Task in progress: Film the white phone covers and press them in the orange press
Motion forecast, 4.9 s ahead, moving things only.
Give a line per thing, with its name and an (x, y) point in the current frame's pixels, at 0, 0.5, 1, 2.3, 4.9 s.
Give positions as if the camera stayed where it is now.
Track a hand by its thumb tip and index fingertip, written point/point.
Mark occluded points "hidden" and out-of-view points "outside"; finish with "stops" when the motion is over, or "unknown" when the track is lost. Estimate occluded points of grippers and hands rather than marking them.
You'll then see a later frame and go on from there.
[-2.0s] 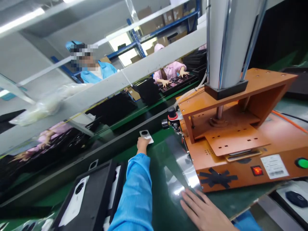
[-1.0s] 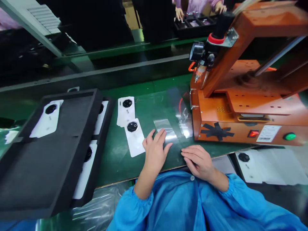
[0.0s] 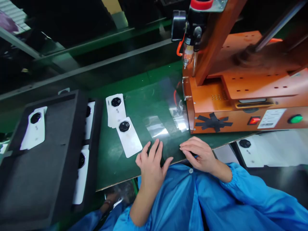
white phone cover: (128, 137) (128, 137) (128, 137) (144, 148) (294, 155)
left hand: (167, 155)/(161, 142) (156, 153)/(153, 142) (156, 144)/(156, 141) (151, 168)/(148, 156) (222, 108)/(216, 101)
right hand: (186, 151)/(180, 151) (179, 159)/(172, 154) (157, 142)/(154, 139) (144, 126)/(149, 130) outside

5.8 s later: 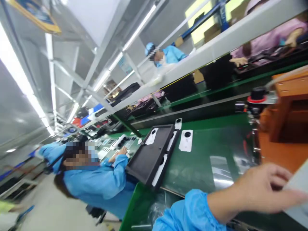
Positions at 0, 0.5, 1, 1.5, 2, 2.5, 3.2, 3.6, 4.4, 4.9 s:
white phone cover: outside (274, 221) outside outside outside outside outside hidden outside hidden

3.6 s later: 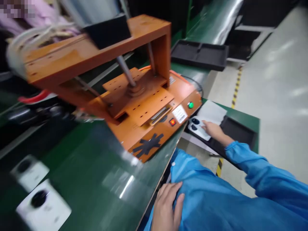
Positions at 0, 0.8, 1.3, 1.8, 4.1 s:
white phone cover: (30, 172) (30, 172) (30, 172) (30, 172) (73, 137)
left hand: (180, 195)/(183, 184) (90, 218)/(96, 208) (103, 218)/(105, 204) (114, 205)/(110, 195) (46, 122)/(36, 122)
right hand: (203, 128)/(203, 123) (189, 139)/(186, 137) (130, 189)/(124, 191) (132, 191)/(125, 190) (145, 181)/(137, 188)

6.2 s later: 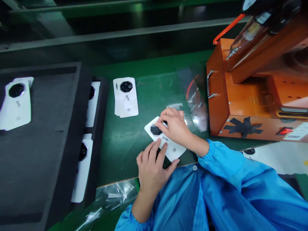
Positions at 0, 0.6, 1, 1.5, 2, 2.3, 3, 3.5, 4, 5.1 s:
white phone cover: (295, 110) (295, 110) (295, 110) (295, 110) (295, 110) (293, 107) (265, 130) (247, 145) (246, 177) (257, 172)
white phone cover: (255, 156) (255, 156) (255, 156) (255, 156) (255, 156) (255, 156) (255, 156) (255, 156) (255, 156) (261, 164)
white phone cover: (165, 139) (162, 140) (166, 138) (165, 139) outside outside outside (293, 101) (288, 102) (305, 113)
left hand: (174, 158)/(166, 145) (176, 158)/(166, 144) (180, 162)/(167, 143) (165, 161)/(171, 153) unknown
right hand: (156, 123)/(159, 125) (155, 126)/(160, 125) (162, 125)/(164, 121) (194, 157)/(185, 149) outside outside outside (306, 107)/(289, 99) (294, 109)/(283, 101) (292, 181)/(299, 168)

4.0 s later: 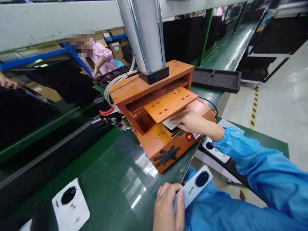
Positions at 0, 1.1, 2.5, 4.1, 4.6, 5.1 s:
white phone cover: (195, 187) (193, 177) (213, 149) stops
white phone cover: (171, 123) (177, 128) stops
white phone cover: (71, 205) (71, 205) (71, 205) (71, 205) (71, 202) (111, 216)
left hand: (179, 193)/(184, 194) (183, 187)/(187, 185) (122, 184)/(120, 177) (128, 189)/(120, 174) (73, 204)/(59, 213) outside/(98, 216)
right hand: (176, 124)/(170, 124) (217, 160)/(212, 149) (178, 196)/(172, 197) (131, 198)/(128, 199) (142, 206)/(137, 212) (131, 201)/(132, 205)

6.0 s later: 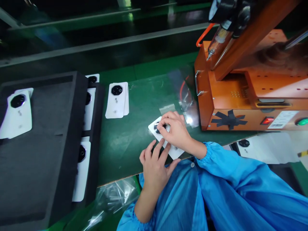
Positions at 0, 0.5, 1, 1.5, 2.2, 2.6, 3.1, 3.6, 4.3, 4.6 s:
white phone cover: (166, 137) (166, 137) (166, 137) (168, 139) (255, 148) outside outside outside outside outside
left hand: (178, 158)/(170, 144) (177, 158)/(169, 144) (177, 158)/(170, 144) (174, 159)/(171, 147) (189, 117)/(187, 116) (276, 107)/(249, 99) (273, 108)/(241, 95) (281, 110)/(246, 97) outside/(275, 86) (295, 100)/(273, 104)
right hand: (161, 126)/(160, 129) (163, 121)/(163, 125) (162, 123)/(163, 125) (177, 138)/(169, 130) (268, 162)/(255, 154) outside outside outside outside outside

